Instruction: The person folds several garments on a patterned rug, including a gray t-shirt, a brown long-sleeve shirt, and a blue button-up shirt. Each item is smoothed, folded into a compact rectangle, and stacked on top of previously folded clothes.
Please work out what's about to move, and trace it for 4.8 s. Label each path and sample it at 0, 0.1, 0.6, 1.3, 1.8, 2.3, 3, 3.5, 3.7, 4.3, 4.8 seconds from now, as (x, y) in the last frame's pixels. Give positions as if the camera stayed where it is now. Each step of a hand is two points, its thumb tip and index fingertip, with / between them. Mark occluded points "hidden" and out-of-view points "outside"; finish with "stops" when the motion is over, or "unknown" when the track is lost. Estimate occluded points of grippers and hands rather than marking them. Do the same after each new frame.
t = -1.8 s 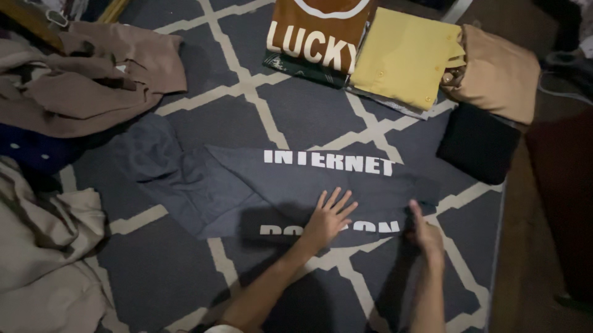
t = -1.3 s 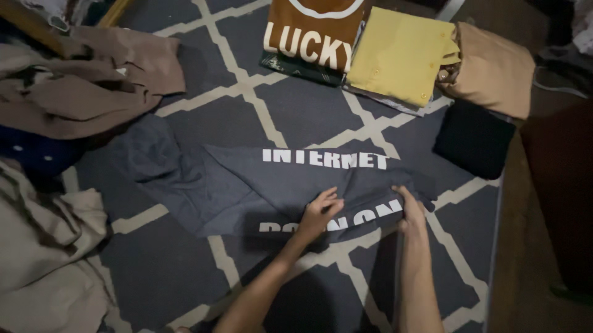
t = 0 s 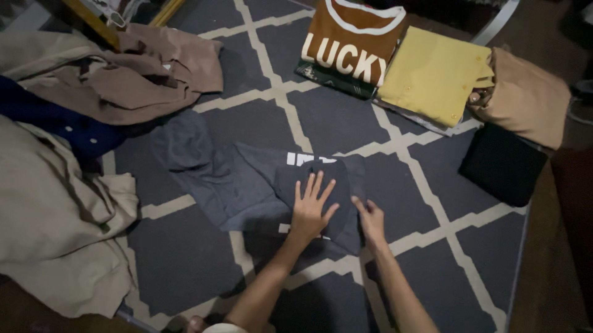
gray hooded shirt with white lettering: (269, 190) (270, 188) (330, 188) (331, 189) (379, 189) (377, 193) (382, 193) (381, 194) (382, 192) (407, 196) (393, 194)
left hand: (339, 204)/(336, 176) (334, 202)/(332, 177) (400, 193)/(397, 172) (249, 157)/(246, 153) (379, 222)/(385, 194) (375, 214)/(378, 175) (328, 164)/(332, 167) (322, 163)/(328, 166) (327, 161)/(332, 162) (413, 224)/(411, 209) (401, 203)/(406, 185)
right hand: (357, 196)/(367, 195) (352, 199)/(360, 200) (422, 189)/(428, 181) (338, 186)/(350, 165) (412, 170)/(386, 164) (412, 196)/(426, 188) (378, 201)/(399, 172) (379, 200)/(396, 173) (400, 190)/(411, 172) (479, 182)/(474, 179) (399, 202)/(414, 168)

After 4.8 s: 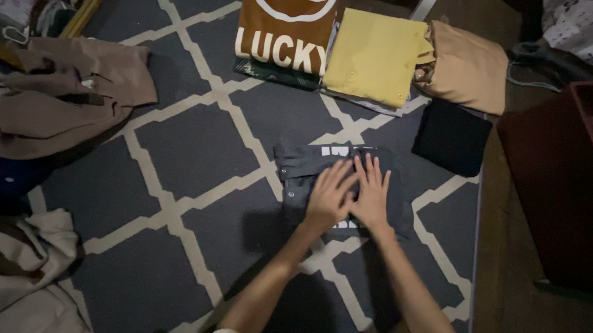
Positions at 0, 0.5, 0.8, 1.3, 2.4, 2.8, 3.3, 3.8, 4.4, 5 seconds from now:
gray hooded shirt with white lettering: (343, 188) (341, 190) (345, 190) (347, 189) (354, 187) (366, 183) (392, 179) (400, 187) stops
left hand: (351, 196)/(353, 177) (355, 196)/(370, 165) (356, 203)/(366, 166) (340, 205)/(339, 179) (339, 186)/(329, 164) (254, 172)/(263, 167) (372, 194)/(374, 182) (448, 213)/(424, 172) (374, 176)/(346, 165) (397, 191)/(392, 167)
right hand: (351, 194)/(358, 158) (393, 190)/(413, 189) (391, 190)/(408, 183) (390, 181)/(412, 166) (418, 164)/(419, 164) (476, 182)/(461, 178) (466, 182)/(457, 174) (464, 186)/(455, 184) (460, 190)/(448, 186) (454, 171)/(456, 173)

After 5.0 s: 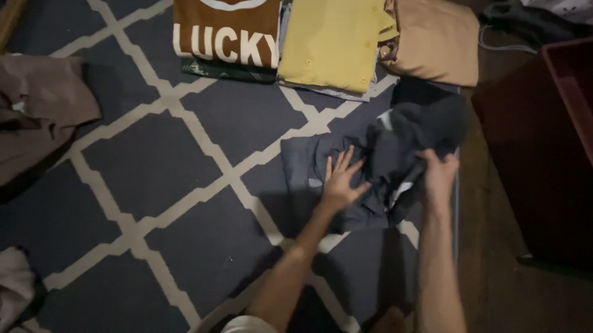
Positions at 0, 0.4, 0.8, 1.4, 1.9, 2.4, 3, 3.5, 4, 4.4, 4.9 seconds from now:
gray hooded shirt with white lettering: (371, 174) (320, 188) (323, 186) (335, 181) (285, 160) (275, 187) (281, 199) (270, 186) (252, 143) outside outside
left hand: (367, 182)/(359, 157) (301, 160)/(296, 154) (298, 167)/(277, 162) (314, 177)/(316, 173) (295, 172)/(276, 153) (231, 173)/(218, 189) (245, 191)/(227, 196) (241, 182)/(234, 178) (221, 134)/(216, 133) outside outside
right hand: (422, 154)/(424, 156) (293, 201)/(301, 166) (327, 165)/(338, 139) (361, 177)/(385, 173) (292, 196)/(290, 173) (307, 187)/(322, 175) (306, 191)/(337, 193) (295, 183)/(306, 187) (274, 140)/(288, 139) outside outside/(269, 14)

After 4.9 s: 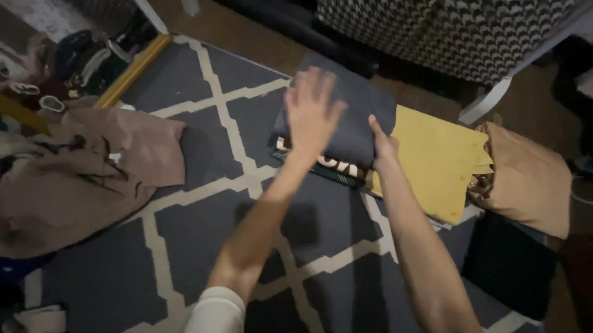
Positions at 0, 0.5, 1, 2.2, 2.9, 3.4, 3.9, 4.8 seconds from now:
brown long-sleeve shirt: (88, 176) (88, 176) (88, 176) (88, 176) (99, 163) (254, 233) (345, 241) (288, 221)
left hand: (342, 104)/(326, 77) (339, 122)/(340, 94) (341, 104)/(333, 79) (299, 190)/(282, 163) (78, 218)/(67, 207) (335, 326)/(327, 300) (275, 271)/(272, 255) (232, 271)/(219, 260)
right hand: (370, 115)/(372, 127) (343, 107)/(348, 86) (345, 117)/(350, 98) (328, 173)/(343, 147) (259, 310)/(263, 282) (338, 274)/(326, 264) (554, 331)/(485, 287) (341, 300)/(345, 263)

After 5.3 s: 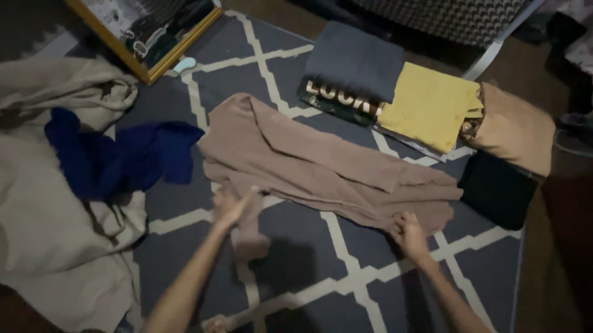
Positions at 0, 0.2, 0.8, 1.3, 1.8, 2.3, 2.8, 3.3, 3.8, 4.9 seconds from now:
brown long-sleeve shirt: (315, 174) (315, 183) (347, 209) (312, 116) (348, 207) (334, 213) (329, 238) (333, 231) (340, 181) (326, 162)
left hand: (252, 194)/(222, 185) (258, 202)/(250, 192) (162, 108)/(173, 103) (139, 58)/(126, 23) (243, 212)/(220, 198) (196, 206)/(183, 206) (278, 162)/(279, 135) (259, 140)/(255, 140) (297, 228)/(298, 196) (182, 126)/(174, 128)
right hand: (394, 229)/(396, 221) (394, 233)/(395, 223) (485, 185)/(484, 184) (564, 173)/(574, 161) (430, 276)/(424, 257) (392, 278)/(385, 270) (399, 204)/(413, 180) (418, 205)/(422, 199) (379, 251)/(375, 220) (436, 207)/(435, 208)

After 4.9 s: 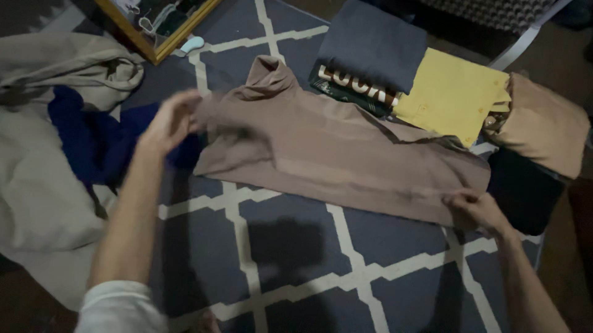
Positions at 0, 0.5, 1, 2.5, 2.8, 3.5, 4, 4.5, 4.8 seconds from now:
brown long-sleeve shirt: (338, 153) (344, 159) (345, 164) (327, 187) (326, 183) (326, 187) (329, 184) (329, 186) (333, 189)
left hand: (190, 109)/(181, 110) (222, 166)/(210, 156) (199, 179)/(200, 173) (244, 209)/(232, 200) (223, 209)/(214, 205) (207, 201)/(206, 191) (207, 200)/(202, 191) (212, 196)/(203, 186) (209, 198)/(201, 191)
right hand: (453, 204)/(451, 205) (465, 214)/(467, 213) (472, 226)/(478, 224) (297, 196)/(295, 191) (246, 176)/(259, 175) (423, 156)/(413, 151) (414, 155)/(415, 161) (406, 141)/(402, 140) (443, 145)/(437, 136)

